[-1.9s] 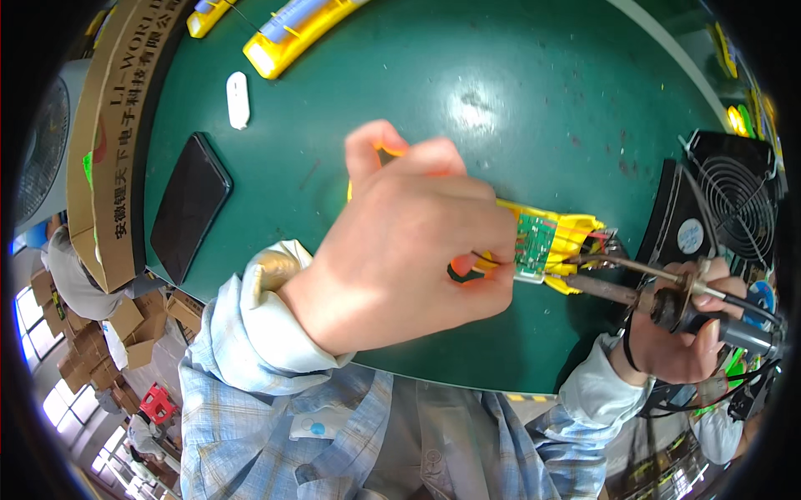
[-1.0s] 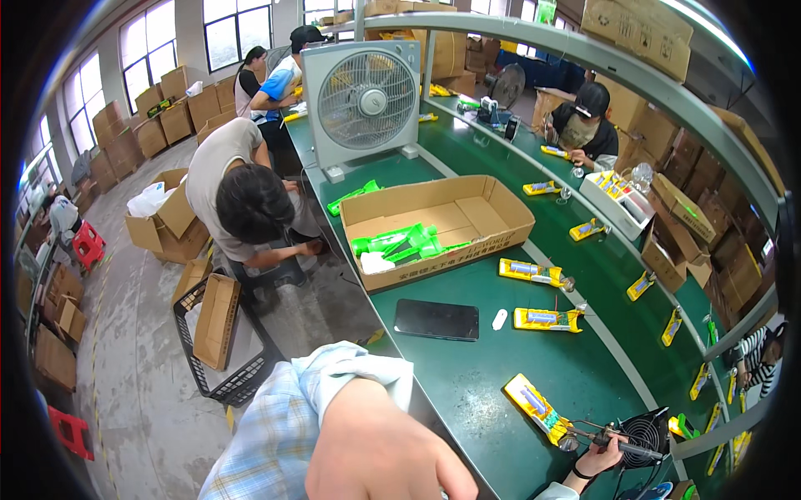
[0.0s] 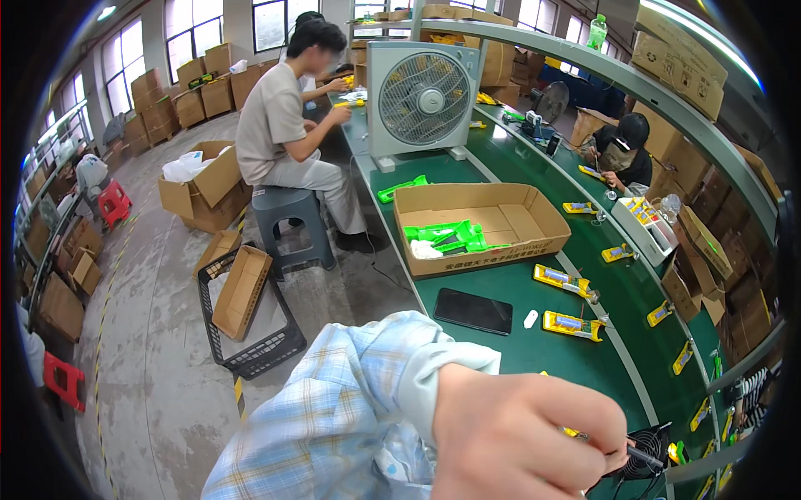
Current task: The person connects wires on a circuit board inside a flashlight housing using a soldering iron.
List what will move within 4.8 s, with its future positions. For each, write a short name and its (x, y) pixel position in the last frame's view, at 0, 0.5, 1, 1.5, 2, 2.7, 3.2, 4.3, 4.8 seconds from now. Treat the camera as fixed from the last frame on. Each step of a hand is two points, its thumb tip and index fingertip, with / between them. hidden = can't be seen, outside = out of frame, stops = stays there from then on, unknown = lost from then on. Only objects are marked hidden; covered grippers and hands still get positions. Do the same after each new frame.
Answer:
soldering iron with solder feed tube: (636, 452) (620, 443) (614, 451) (611, 445) (611, 445) (607, 442) (609, 444) (604, 441) (605, 438)
green flashlight housing half: (402, 189) (402, 189) (402, 189) (402, 189) (406, 184) (412, 178) (444, 175) (574, 373) (577, 373)
left hand: outside (501, 382)/(509, 372) (487, 373)/(494, 367) (531, 321)/(533, 318) (476, 224)/(471, 211) (433, 226)/(433, 222) (450, 178)/(451, 170) (573, 366)/(573, 365) (575, 366)/(576, 364)
right hand: (619, 443)/(624, 436) (626, 444)/(623, 439) (616, 446)/(622, 437) (619, 442)/(616, 439) (618, 441)/(617, 439) (617, 442)/(612, 440) stops

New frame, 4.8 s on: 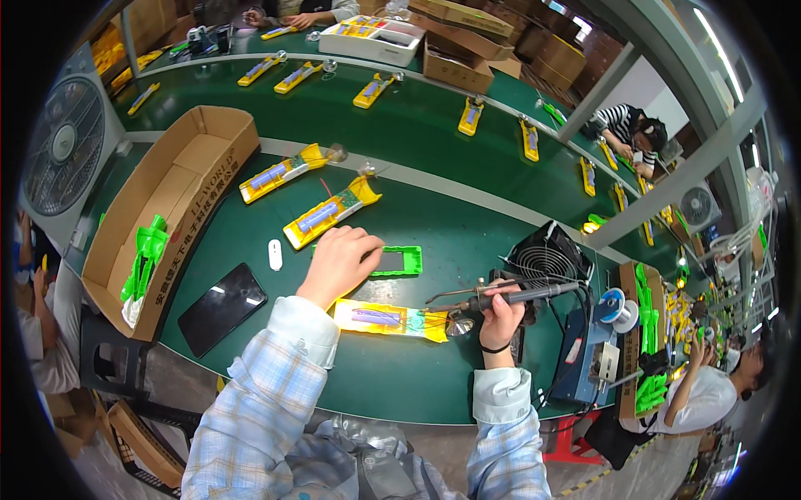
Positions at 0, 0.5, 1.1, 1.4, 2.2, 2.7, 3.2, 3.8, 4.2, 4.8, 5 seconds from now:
soldering iron with solder feed tube: (491, 300) (489, 300) (517, 318) (515, 324) (510, 320) (514, 322) (517, 319) (524, 320) (527, 323) stops
green flashlight housing half: (386, 261) (384, 260) (414, 300) (403, 288) (407, 266) (405, 272) (395, 286) (403, 313) stops
left hand: (377, 253)/(377, 248) (375, 252)/(375, 248) (402, 294)/(404, 287) (395, 288)/(402, 272) (397, 286)/(390, 246) (387, 260)/(419, 257) (385, 300)/(388, 265) (410, 299)/(413, 283) (422, 321)/(421, 316) (419, 335)/(416, 329) (410, 333)/(409, 329)
right hand: (498, 298)/(492, 293) (496, 297)/(489, 293) (530, 318)/(523, 311) (539, 321)/(531, 315) (533, 316)/(524, 307) (538, 318)/(526, 311) (540, 315)/(527, 308) (551, 315)/(536, 308) (555, 314)/(540, 308) stops

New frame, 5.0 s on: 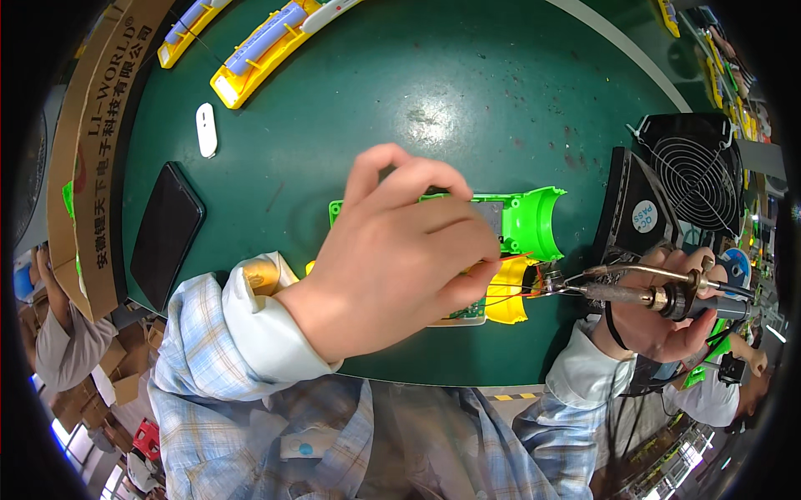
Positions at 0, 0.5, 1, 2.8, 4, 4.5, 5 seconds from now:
soldering iron with solder feed tube: (676, 300) (668, 280) (650, 267) (604, 248) (601, 245) (611, 246) (605, 248)
left hand: (468, 263)/(468, 261) (454, 269)/(460, 261) (461, 255)/(464, 253) (448, 259)/(451, 258) (444, 253)/(464, 237) (446, 250)/(465, 237) unknown
right hand: (711, 323)/(700, 291) (703, 308)/(691, 275) (690, 284)/(670, 256) (645, 261)/(625, 233) (645, 256)/(625, 226) (656, 259)/(634, 228) (650, 257)/(627, 231)

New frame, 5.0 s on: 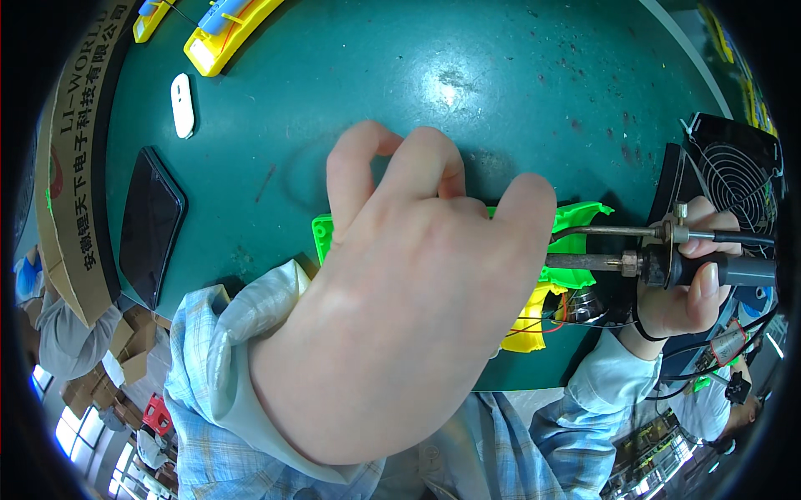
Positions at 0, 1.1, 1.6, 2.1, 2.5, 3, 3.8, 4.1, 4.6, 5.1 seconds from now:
soldering iron with solder feed tube: (663, 266) (669, 268) (671, 269) (677, 271) (682, 277) (690, 264) (695, 250) (700, 266) (662, 210) (636, 221)
right hand: (710, 289)/(688, 250) (714, 293)/(692, 254) (719, 297)/(692, 254) (724, 304)/(699, 258) (728, 305)/(707, 261) (723, 276)/(714, 239) (725, 267)/(716, 230) (737, 287)/(721, 240) (733, 241)/(697, 177) (712, 248)/(672, 183)

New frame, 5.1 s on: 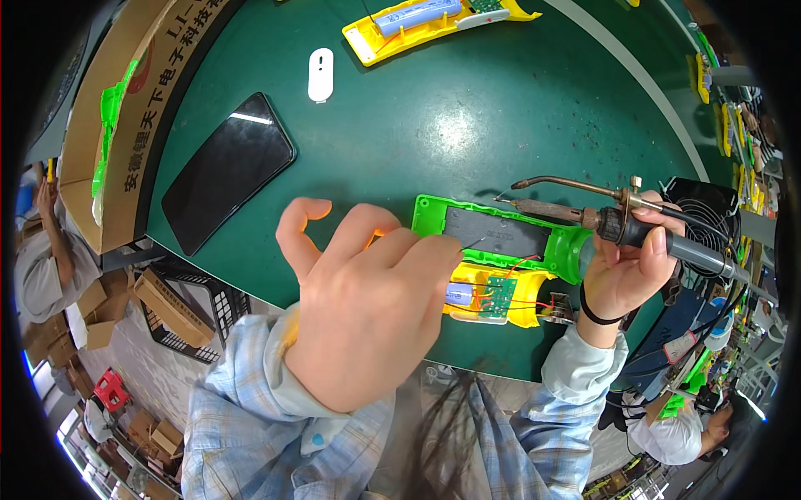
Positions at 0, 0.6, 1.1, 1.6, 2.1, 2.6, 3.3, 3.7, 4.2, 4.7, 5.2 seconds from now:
soldering iron with solder feed tube: (619, 226) (603, 241) (596, 240) (602, 235) (599, 233) (609, 241) (591, 239) (621, 236) (652, 250) (624, 249) (604, 257)
green flashlight housing half: (497, 234) (497, 234) (497, 234) (497, 234) (497, 234) (497, 234) (497, 234) (490, 238) (521, 259) stops
yellow flashlight housing with battery and circuit board: (453, 292) (453, 292) (453, 292) (453, 292) (453, 292) (453, 292) (453, 292) (438, 291) (474, 300) stops
left hand: (431, 262)/(436, 258) (384, 259)/(392, 260) (400, 278)/(431, 255) (434, 288)/(446, 279) (418, 284)/(450, 278) (406, 280)/(416, 268) (388, 267)/(393, 254) (409, 263)/(411, 244) (454, 272)/(463, 259) (441, 270)/(450, 271) (445, 262)/(455, 265)
right hand: (660, 235)/(640, 209) (648, 250)/(624, 229) (638, 251)/(615, 229) (646, 244)/(626, 216) (643, 241)/(622, 217) (652, 251)/(631, 222) (636, 246)/(613, 218) (662, 248)/(641, 217) (686, 258)/(665, 233) (666, 255)/(646, 230) (639, 259)/(623, 241)

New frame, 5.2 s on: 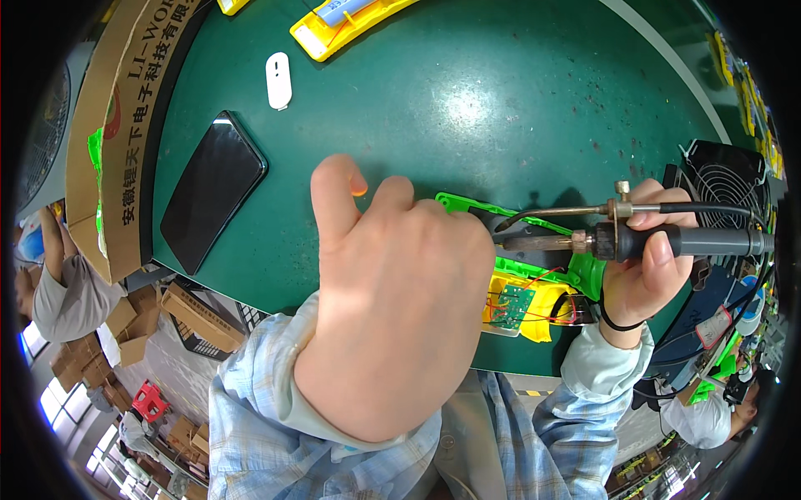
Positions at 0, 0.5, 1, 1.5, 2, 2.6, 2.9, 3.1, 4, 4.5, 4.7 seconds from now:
soldering iron with solder feed tube: (616, 241) (605, 238) (597, 237) (591, 235) (581, 232) stops
left hand: (427, 260)/(437, 263) (422, 256)/(438, 255) (421, 248)/(441, 248) (423, 243)/(450, 243) (423, 244)/(443, 242) (410, 247)/(434, 246) (415, 242)/(441, 239) (409, 246)/(440, 239) (418, 242)/(428, 248) (413, 240)/(438, 227) (414, 241)/(451, 205)
right hand: (658, 244)/(638, 219) (643, 239)/(627, 214) (635, 238)/(619, 213) (624, 233)/(614, 209) (614, 232)/(603, 206) stops

